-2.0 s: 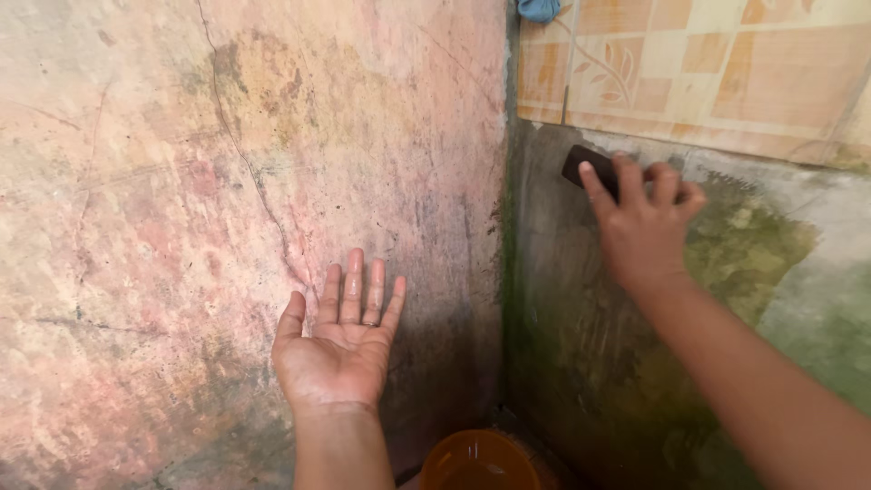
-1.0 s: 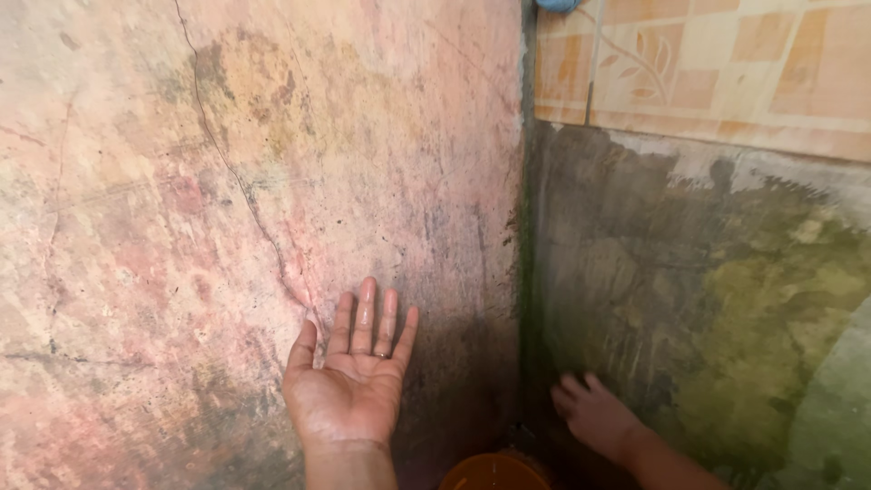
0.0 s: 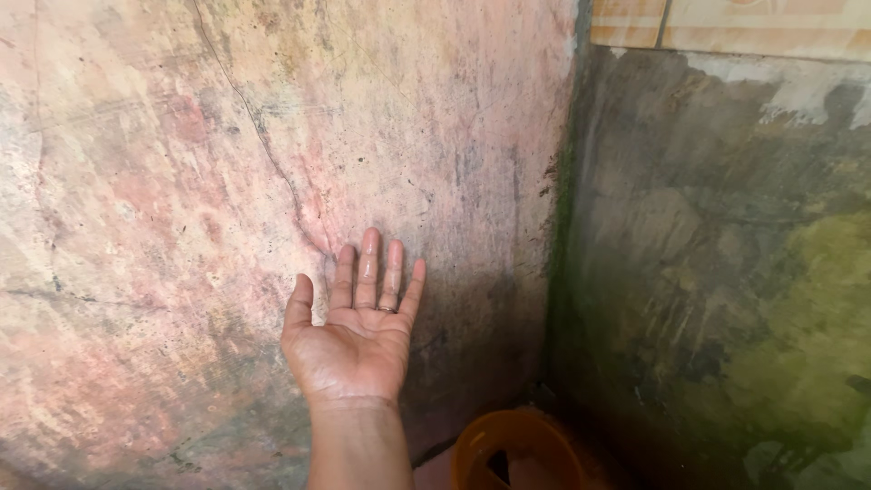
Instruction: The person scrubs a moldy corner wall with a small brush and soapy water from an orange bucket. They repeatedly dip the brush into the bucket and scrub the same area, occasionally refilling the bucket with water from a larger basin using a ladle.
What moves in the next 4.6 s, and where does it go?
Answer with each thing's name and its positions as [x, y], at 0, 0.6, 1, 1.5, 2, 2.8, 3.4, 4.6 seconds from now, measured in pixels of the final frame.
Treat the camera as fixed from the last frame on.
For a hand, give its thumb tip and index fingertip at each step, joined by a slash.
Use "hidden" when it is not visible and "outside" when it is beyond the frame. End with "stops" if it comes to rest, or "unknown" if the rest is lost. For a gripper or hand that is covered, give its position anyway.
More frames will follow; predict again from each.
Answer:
black scrub brush with yellow bristles: [588, 266] [581, 266] [591, 289] [599, 385] [593, 340] [602, 396] [602, 384] [603, 301]
left hand: [304, 277]/[350, 247] [289, 290]/[338, 256] [294, 294]/[340, 264] [304, 318]/[348, 288] [345, 421]/[380, 382] [350, 410]/[382, 372] [362, 407]/[393, 370] [384, 398]/[412, 362]
right hand: [507, 427]/[499, 410] [591, 300]/[571, 267] [623, 319]/[581, 285] [618, 410]/[598, 395] [608, 366]/[576, 336] [617, 425]/[595, 410] [620, 409]/[601, 395] [616, 330]/[588, 298]

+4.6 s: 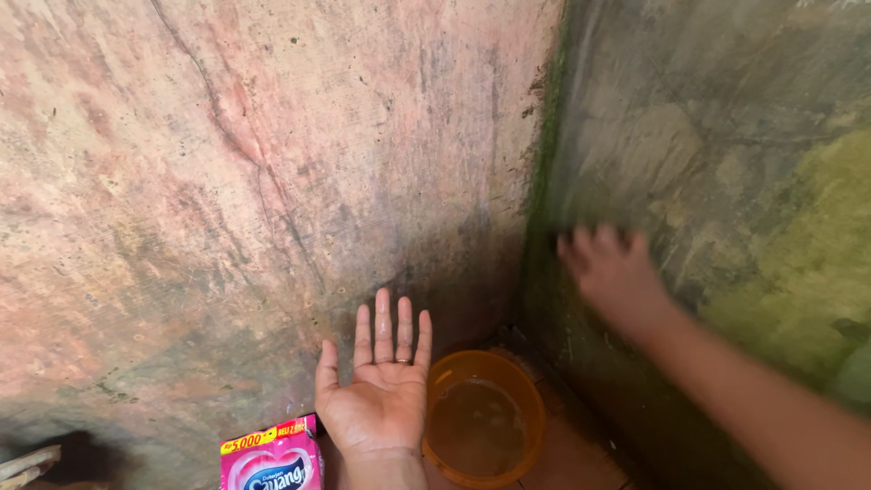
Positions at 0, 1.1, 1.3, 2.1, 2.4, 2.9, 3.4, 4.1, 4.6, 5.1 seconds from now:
black scrub brush with yellow bristles: [582, 245] [583, 217] [573, 229] [555, 286] [559, 266] [555, 326] [566, 255] [563, 272] [561, 230] [584, 345]
left hand: [326, 342]/[364, 304] [333, 341]/[368, 304] [330, 340]/[366, 303] [335, 334]/[371, 299] [337, 336]/[372, 300] [327, 336]/[362, 300] [319, 350]/[348, 316] stops
right hand: [593, 276]/[566, 241] [588, 247]/[568, 215] [569, 251]/[551, 220] [563, 321]/[560, 311] [563, 295]/[538, 263] [571, 360]/[564, 353] [573, 286]/[559, 268] [571, 307]/[554, 287] [567, 266]/[545, 236] [594, 384]/[583, 373]

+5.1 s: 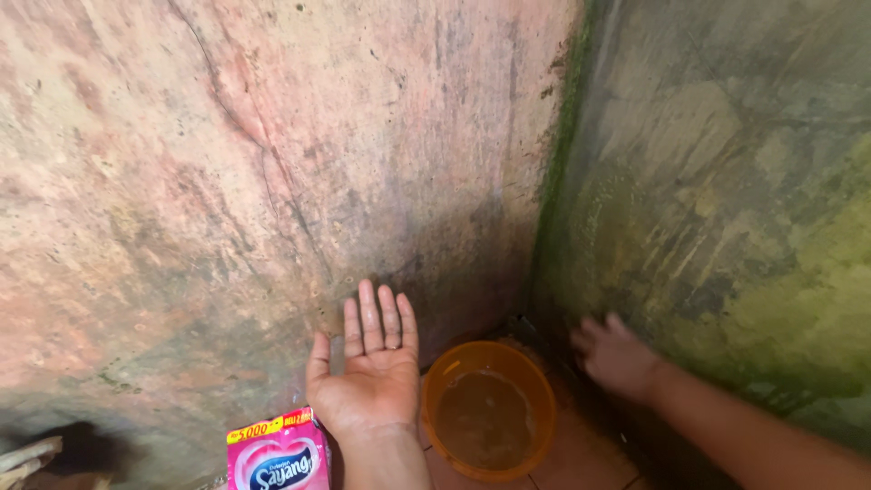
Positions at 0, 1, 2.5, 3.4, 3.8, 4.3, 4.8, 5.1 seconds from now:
black scrub brush with yellow bristles: [593, 336] [596, 254] [568, 284] [523, 303] [580, 285] [593, 156] [569, 282] [576, 215]
left hand: [318, 333]/[350, 296] [309, 329]/[345, 287] [293, 341]/[329, 301] [294, 341]/[329, 301] [310, 341]/[343, 301] [310, 333]/[344, 295] [315, 335]/[346, 296] [318, 333]/[350, 296]
right hand: [603, 376]/[591, 365] [618, 288]/[582, 251] [582, 309]/[560, 288] [537, 329]/[524, 307] [593, 317]/[570, 286] [602, 189]/[584, 153] [582, 313]/[558, 285] [586, 248]/[559, 206]

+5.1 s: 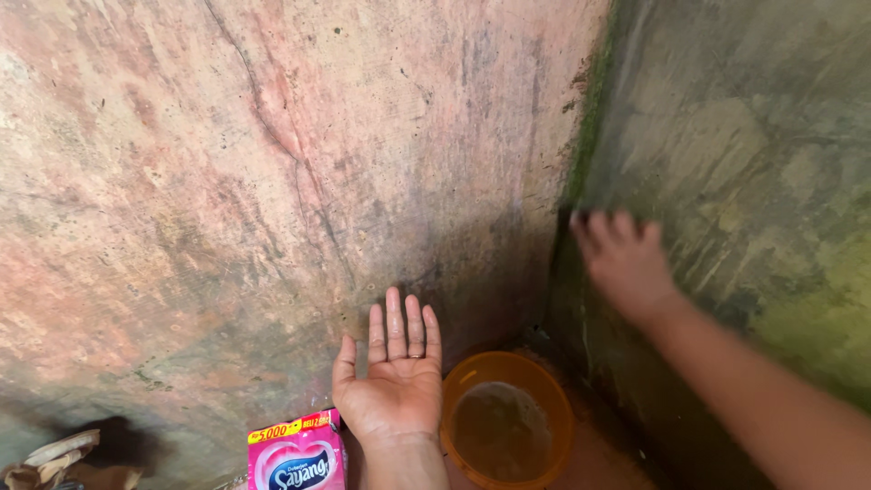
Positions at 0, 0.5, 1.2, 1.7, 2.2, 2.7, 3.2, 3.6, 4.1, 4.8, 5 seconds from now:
black scrub brush with yellow bristles: [596, 225] [620, 199] [642, 203] [635, 362] [593, 254] [597, 209] [604, 324] [606, 274] [614, 194] [619, 172] [608, 187]
left hand: [346, 338]/[376, 303] [353, 334]/[382, 297] [351, 336]/[382, 296] [340, 338]/[371, 298] [352, 337]/[382, 298] [360, 335]/[390, 299] [358, 339]/[388, 301] [360, 336]/[391, 300] [367, 336]/[397, 299] [361, 335]/[391, 298] [357, 338]/[387, 301]
right hand: [607, 257]/[580, 216] [633, 240]/[606, 195] [670, 248]/[626, 198] [641, 397]/[604, 361] [608, 292]/[578, 250] [611, 254]/[581, 215] [641, 355]/[617, 343] [626, 305]/[587, 266] [633, 238]/[600, 197] [633, 208]/[600, 171] [624, 223]/[594, 183]

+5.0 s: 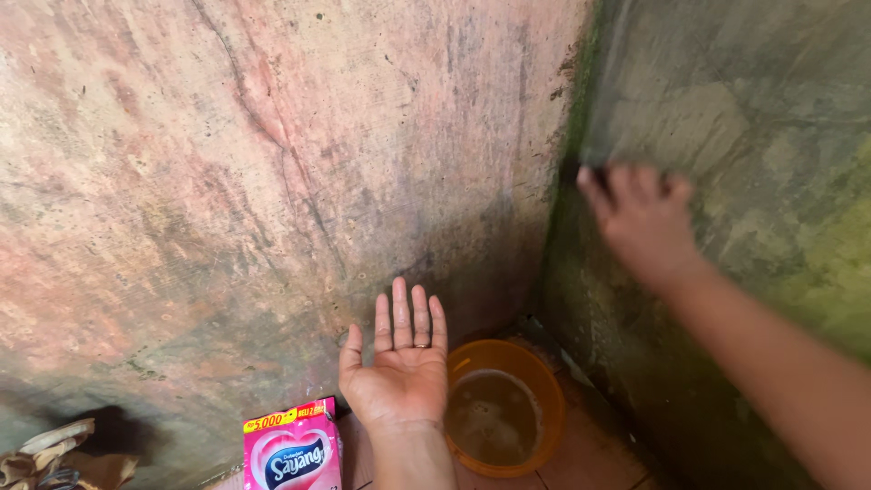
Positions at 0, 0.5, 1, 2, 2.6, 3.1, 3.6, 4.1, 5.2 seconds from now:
black scrub brush with yellow bristles: [602, 178] [503, 410] [507, 364] [604, 142] [575, 249] [577, 347] [591, 311] [666, 165] [762, 397]
left hand: [351, 328]/[382, 292] [342, 332]/[373, 294] [339, 329]/[369, 293] [346, 323]/[376, 286] [352, 319]/[381, 283] [347, 323]/[376, 287] [345, 321]/[376, 286] [366, 315]/[398, 281] [347, 341]/[385, 293]
right hand: [617, 214]/[587, 174] [515, 421]/[501, 394] [521, 378]/[514, 355] [613, 189]/[596, 151] [592, 281]/[566, 243] [583, 380]/[584, 370] [611, 341]/[594, 323] [686, 215]/[651, 173] [818, 422]/[737, 365]

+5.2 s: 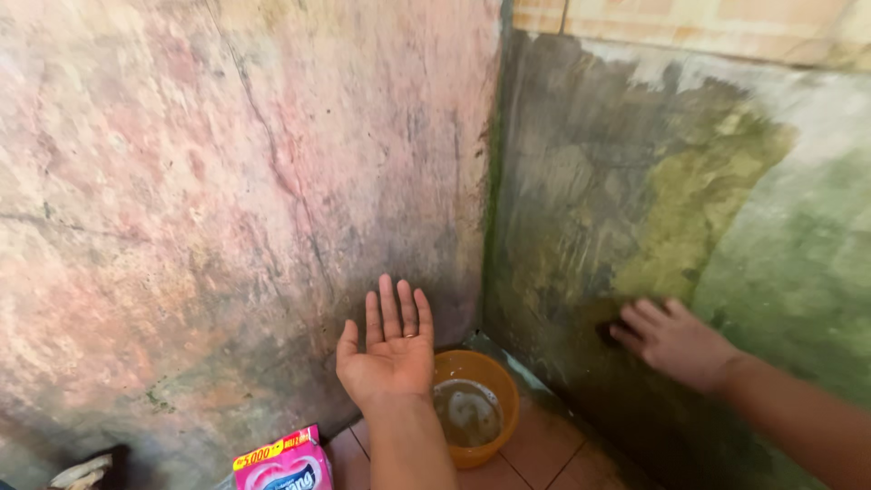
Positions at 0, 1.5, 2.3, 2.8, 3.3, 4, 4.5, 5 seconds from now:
black scrub brush with yellow bristles: [626, 331] [589, 352] [590, 315] [605, 319] [660, 309] [714, 313] [709, 332] [715, 325]
small orange plastic bucket: [470, 407] [470, 407] [457, 409] [460, 422] [455, 360] [502, 172] [432, 316] [650, 174]
left hand: [350, 324]/[371, 291] [310, 368]/[341, 344] [417, 404]/[430, 411] [439, 416]/[446, 428] [440, 342]/[438, 350] [522, 109]/[479, 116] [480, 256]/[450, 267] [746, 75]/[703, 81]
right hand: [657, 339]/[609, 313] [618, 337]/[598, 342] [609, 307]/[595, 321] [627, 310]/[611, 323] [684, 302]/[664, 316] [747, 306]/[718, 314] [737, 319]/[715, 336] [738, 312]/[720, 340]

